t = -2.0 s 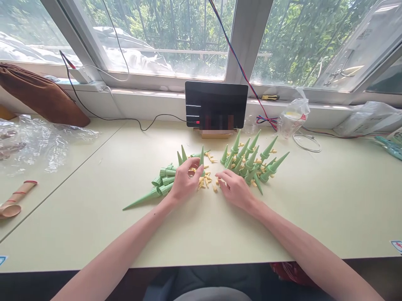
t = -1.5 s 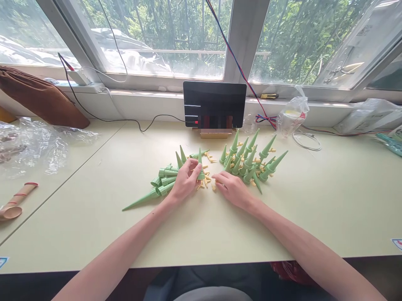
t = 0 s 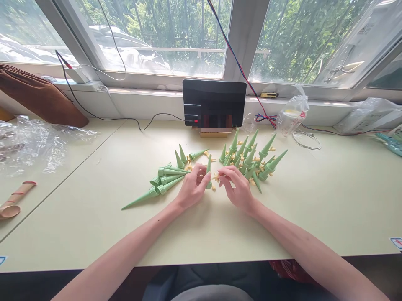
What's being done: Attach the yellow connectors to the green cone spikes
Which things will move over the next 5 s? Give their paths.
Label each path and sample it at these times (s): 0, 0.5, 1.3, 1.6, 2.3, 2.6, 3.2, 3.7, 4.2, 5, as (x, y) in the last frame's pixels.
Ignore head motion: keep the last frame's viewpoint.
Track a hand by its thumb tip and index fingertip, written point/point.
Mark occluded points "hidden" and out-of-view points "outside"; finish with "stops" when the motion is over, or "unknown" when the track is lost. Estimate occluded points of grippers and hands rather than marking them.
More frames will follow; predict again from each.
left hand: (211, 174)/(208, 175) (213, 174)/(209, 175) (212, 172)/(207, 175) (211, 172)/(207, 174) (212, 173)/(210, 170) (217, 182)/(214, 166) (216, 182)/(214, 164) (214, 181)/(214, 167) stops
right hand: (224, 177)/(217, 174) (222, 179)/(216, 176) (223, 178)/(216, 175) (223, 178)/(216, 175) (220, 179)/(215, 175) (221, 178)/(216, 174) (217, 182)/(214, 174) stops

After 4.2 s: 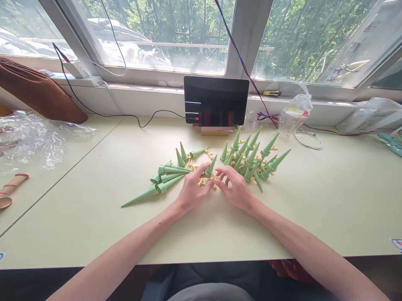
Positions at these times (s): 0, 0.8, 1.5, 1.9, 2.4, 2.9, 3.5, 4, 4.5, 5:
left hand: (213, 181)/(214, 165) (213, 181)/(215, 167) (213, 181)/(215, 166) (212, 181)/(215, 166) (213, 181)/(216, 167) (213, 181)/(217, 167) (215, 176)/(215, 165) stops
right hand: (216, 181)/(214, 174) (216, 182)/(215, 176) (216, 182)/(215, 176) (215, 181)/(215, 176) (216, 181)/(215, 177) (215, 181)/(215, 176) (224, 171)/(220, 172) (218, 177)/(217, 170) stops

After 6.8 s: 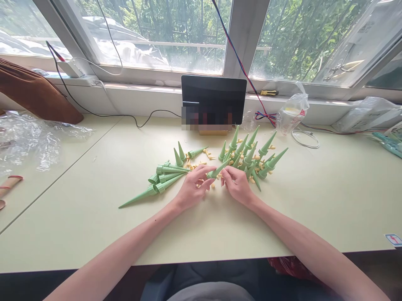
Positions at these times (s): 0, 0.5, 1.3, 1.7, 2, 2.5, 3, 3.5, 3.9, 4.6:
small yellow connector: (219, 176) (218, 175) (218, 175) (217, 177) (217, 178) (215, 182) stops
left hand: (214, 180)/(219, 169) (213, 174)/(214, 167) (212, 172)/(215, 169) (211, 173)/(215, 174) (212, 175)/(216, 174) (211, 180)/(212, 179) (211, 177)/(214, 172) (209, 170)/(210, 173) (211, 173)/(210, 180) (209, 171)/(202, 183)
right hand: (222, 170)/(223, 182) (220, 172)/(221, 181) (220, 173)/(220, 181) (219, 175)/(221, 183) (219, 176)/(220, 184) (218, 181)/(218, 189) (218, 178)/(219, 186) (217, 180)/(219, 187) stops

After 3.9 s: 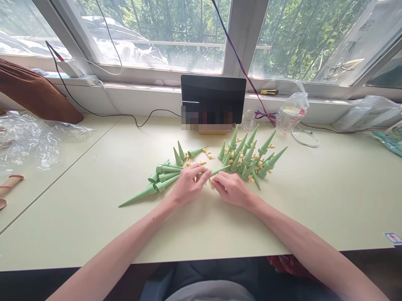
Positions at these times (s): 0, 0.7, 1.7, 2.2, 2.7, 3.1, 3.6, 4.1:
small yellow connector: (212, 181) (212, 180) (213, 178) (215, 178) (218, 179) (219, 178) (217, 175) (215, 175)
left hand: (210, 172)/(209, 179) (208, 170)/(201, 182) (208, 170)/(209, 179) (211, 174)/(215, 175) (212, 176)/(218, 172) (212, 175)/(216, 170) (210, 173)/(213, 169) (211, 173)/(214, 168)
right hand: (215, 182)/(215, 188) (215, 181)/(215, 187) (216, 177)/(217, 184) (218, 178)/(219, 186) (218, 174)/(221, 184) (219, 173)/(222, 183) (217, 174)/(220, 181) (216, 173)/(217, 181)

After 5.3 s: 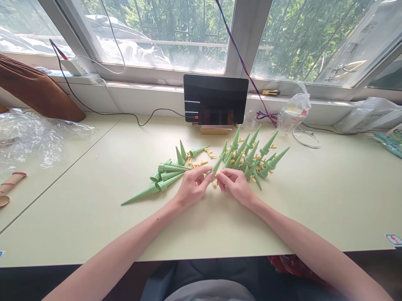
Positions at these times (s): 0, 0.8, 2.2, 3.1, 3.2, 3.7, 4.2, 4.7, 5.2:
left hand: (215, 175)/(217, 174) (215, 171)/(214, 178) (212, 169)/(211, 180) (213, 170)/(213, 178) (213, 171)/(213, 176) (214, 175)/(217, 169) (216, 174)/(218, 169) (215, 176)/(220, 170) (216, 177)/(219, 173)

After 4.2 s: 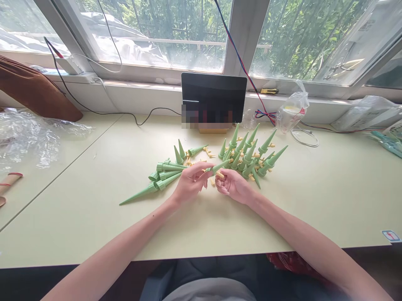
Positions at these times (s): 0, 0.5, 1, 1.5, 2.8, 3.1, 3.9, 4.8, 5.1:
left hand: (214, 173)/(216, 168) (214, 175)/(219, 169) (215, 176)/(218, 172) (216, 176)/(216, 175) (214, 172)/(215, 177) (217, 176)/(217, 167) (213, 172)/(217, 172) (214, 178)/(213, 182) (213, 180)/(214, 181)
right hand: (219, 170)/(221, 179) (218, 172)/(221, 181) (217, 173)/(222, 183) (217, 173)/(221, 184) (217, 176)/(223, 184) (218, 173)/(222, 181) (220, 173)/(219, 180) (218, 178)/(222, 187) (218, 177)/(224, 187)

